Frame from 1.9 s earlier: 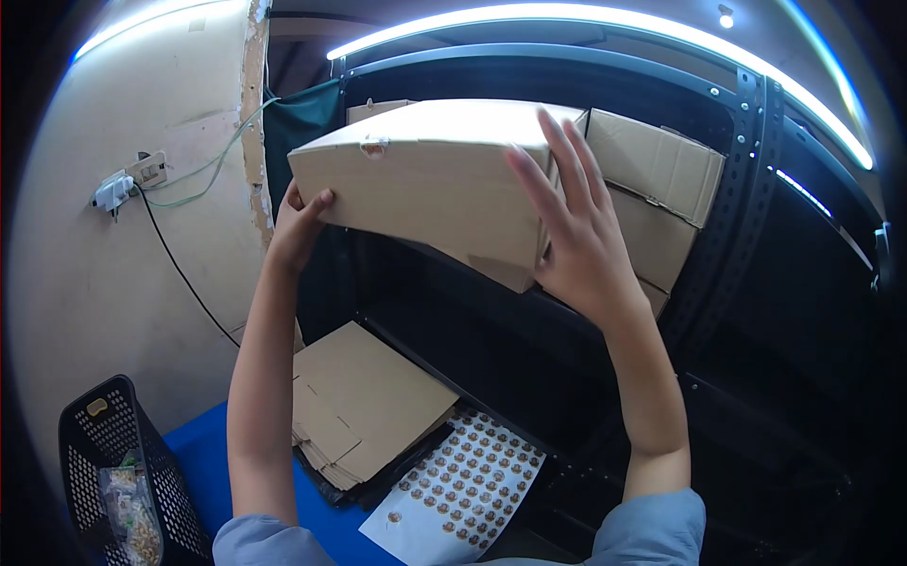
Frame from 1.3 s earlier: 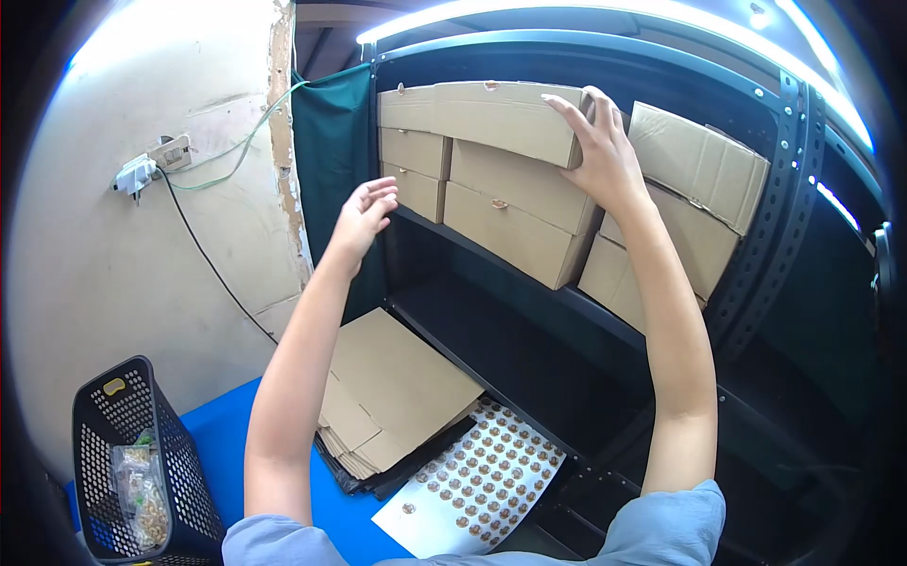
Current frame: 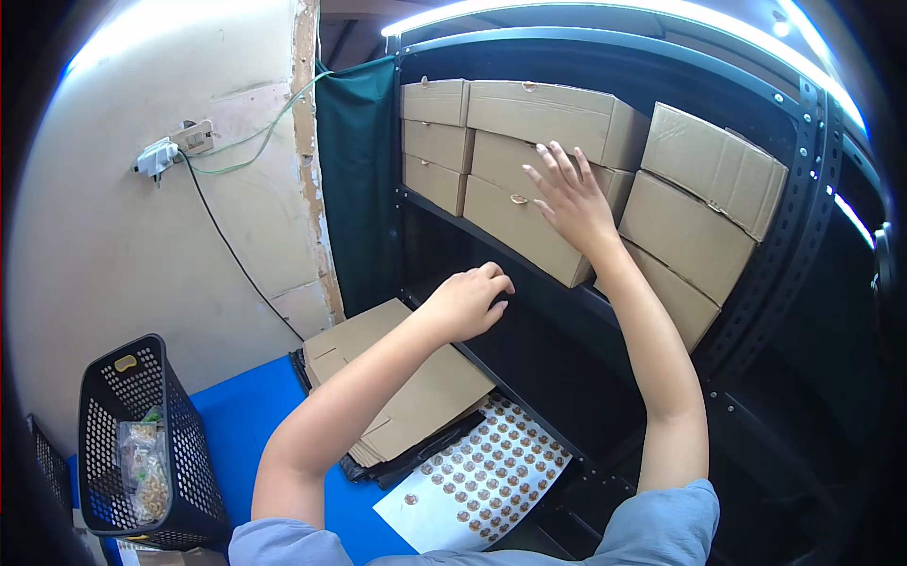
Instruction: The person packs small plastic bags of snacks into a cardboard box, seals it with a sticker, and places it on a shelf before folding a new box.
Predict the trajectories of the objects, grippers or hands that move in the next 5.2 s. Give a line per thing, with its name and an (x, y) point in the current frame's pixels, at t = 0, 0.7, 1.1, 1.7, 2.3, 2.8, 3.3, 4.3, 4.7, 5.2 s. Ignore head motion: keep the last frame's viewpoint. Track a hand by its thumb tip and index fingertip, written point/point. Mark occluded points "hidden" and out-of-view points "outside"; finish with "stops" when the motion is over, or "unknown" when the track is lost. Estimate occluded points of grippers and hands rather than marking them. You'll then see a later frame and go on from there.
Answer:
foldable cardboard box blank: (401, 379) (401, 379) (401, 379) (392, 376) (360, 404) (242, 383) (237, 430) (272, 506) stops
left hand: (502, 304)/(506, 290) (487, 303)/(486, 291) (452, 362)/(450, 338) (404, 464)/(401, 432) (373, 491)/(378, 464) (221, 488)/(218, 461) (189, 514)/(195, 499) outside/(246, 542) outside/(265, 551) outside
right hand: (538, 204)/(526, 166) (568, 227)/(581, 185) (560, 245)/(565, 205) (445, 433)/(467, 414) (429, 447)/(430, 442) (373, 435)/(380, 420) (384, 439)/(379, 432) (378, 514)/(383, 484) (355, 518)/(361, 492) (363, 504)/(370, 501)

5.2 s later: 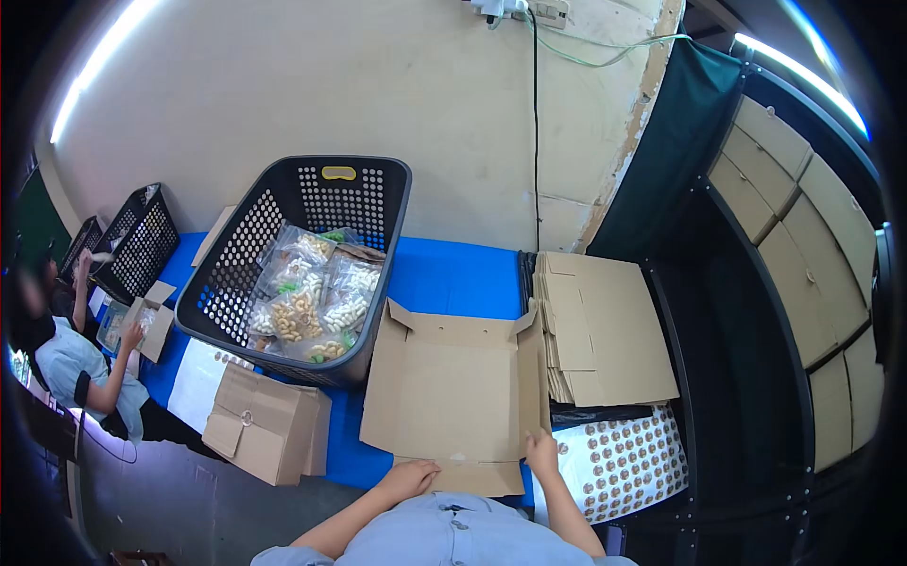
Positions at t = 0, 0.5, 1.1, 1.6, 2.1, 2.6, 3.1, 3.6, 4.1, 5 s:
foldable cardboard box blank: (453, 396) (461, 391) (466, 395) (464, 379) (460, 355) (468, 352) (471, 346) (465, 355) (464, 337) (457, 330)
left hand: (432, 477)/(439, 471) (440, 482)/(427, 484) (442, 480)/(433, 480) (439, 476)/(431, 478) (436, 480)/(429, 482) (366, 431)/(361, 419) (417, 447)/(413, 414) (410, 447)/(412, 404) (410, 431)/(402, 388) (395, 410)/(385, 382)
right hand: (529, 433)/(535, 433) (557, 417)/(550, 422) (572, 407)/(564, 411) (645, 339)/(628, 329) (555, 293)/(566, 270) (530, 381)/(541, 352) (526, 398)/(532, 361) (516, 379)/(522, 360) (546, 282)/(545, 264) (529, 298)/(537, 284)

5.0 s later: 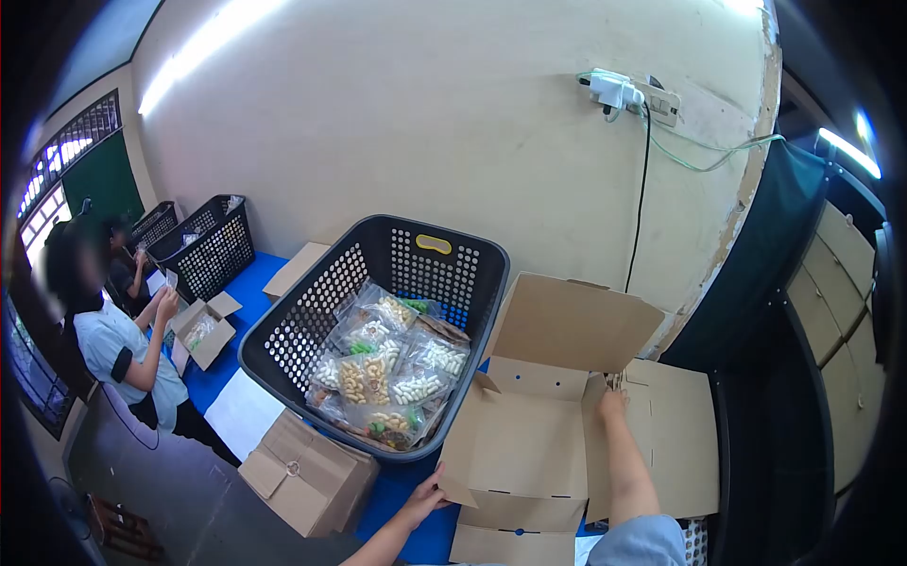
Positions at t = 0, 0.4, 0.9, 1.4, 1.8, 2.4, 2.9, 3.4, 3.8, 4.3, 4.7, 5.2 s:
foldable cardboard box blank: (524, 427) (536, 427) (537, 431) (533, 429) (529, 427) (533, 430) (530, 432) (532, 436) (532, 441) (527, 459) stops
left hand: (448, 495)/(443, 466) (476, 511)/(476, 473) (471, 491)/(465, 472) (459, 487)/(455, 479) (455, 484)/(443, 484) (462, 489)/(453, 476) (480, 502)/(465, 466) (480, 510)/(455, 476) (441, 506)/(458, 477) (444, 526)/(448, 519) (435, 538)/(438, 534) (452, 533)/(443, 503)
right hand: (598, 402)/(609, 388) (586, 400)/(596, 381) (590, 404)/(592, 397) (596, 394)/(596, 389) (599, 391)/(600, 383) (596, 395)/(598, 376) (569, 460)/(591, 433) (556, 540)/(571, 526) (559, 533)/(554, 534) (581, 536)/(562, 541) (569, 550)/(573, 533) (550, 551)/(565, 532)

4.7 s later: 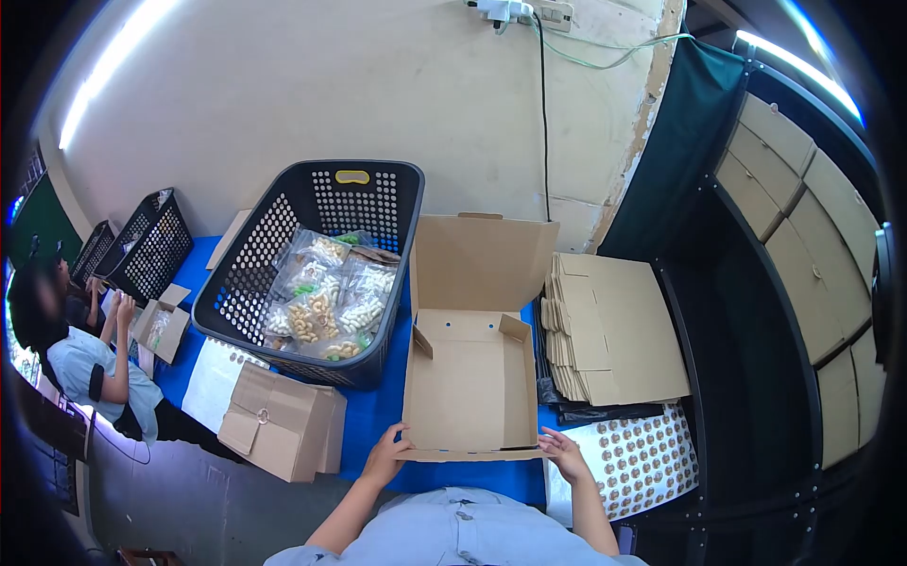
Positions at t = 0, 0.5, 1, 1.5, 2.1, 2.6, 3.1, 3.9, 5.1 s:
foldable cardboard box blank: (472, 357) (475, 353) (469, 353) (467, 355) (469, 372) (472, 376) (381, 253) stops
clear bag of tan snacks: (310, 316) (310, 316) (310, 316) (310, 316) (310, 316) (310, 316) (310, 316) (310, 316) (300, 283)
left hand: (411, 455)/(412, 450) (424, 445)/(407, 416) (427, 448)/(431, 435) (430, 448)/(436, 445) (422, 449)/(419, 431) (421, 442)/(406, 420) (328, 397)/(332, 373) (269, 238)/(272, 235) (282, 271)/(281, 267)
right hand: (545, 445)/(545, 428) (526, 448)/(536, 428) (501, 453)/(499, 434) (503, 451)/(497, 445) (544, 430)/(544, 421) (521, 453)/(539, 427) (467, 352)/(478, 318) (345, 270)/(347, 243) (345, 352)/(305, 337)

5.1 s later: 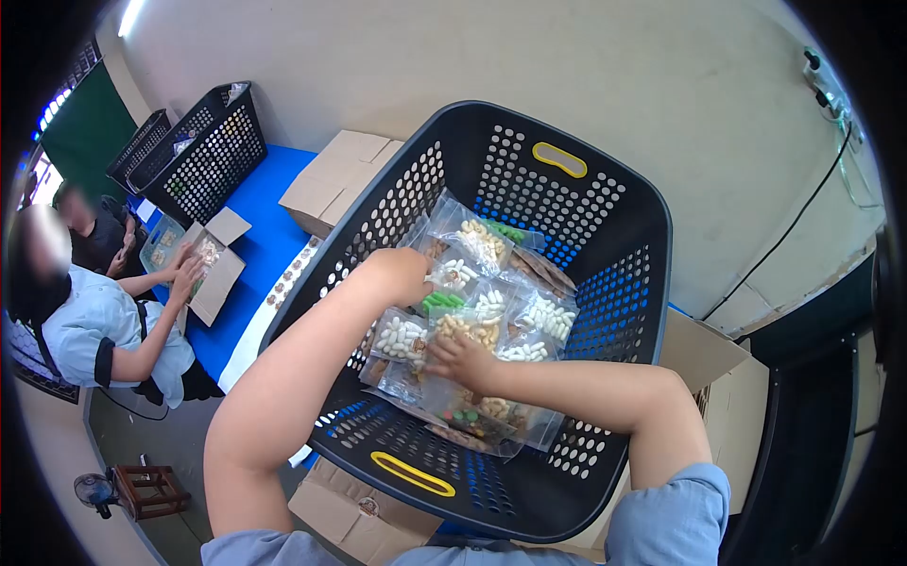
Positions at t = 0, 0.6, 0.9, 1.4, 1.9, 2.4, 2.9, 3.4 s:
clear bag of tan snacks: (468, 337) (473, 235) stops
clear bag of white snacks: (402, 340) (402, 340) (402, 340) (442, 314) (531, 317) stops
clear bag of white snacks: hidden hidden hidden hidden (445, 329) (467, 331) (523, 207) (550, 240)
left hand: (430, 292)/(423, 275) (424, 291)/(408, 278) (426, 289)/(409, 276) (424, 289)/(410, 273) (423, 292)/(408, 276) (425, 290)/(412, 274) (411, 259)/(386, 261) (414, 262)/(385, 261)
right hand: (478, 404)/(426, 368) (480, 300)/(456, 283) (474, 301)/(450, 284) (460, 363)/(435, 363) (479, 309)/(429, 303) (472, 336)/(453, 327) (531, 229)/(540, 190) (457, 300)/(448, 291)

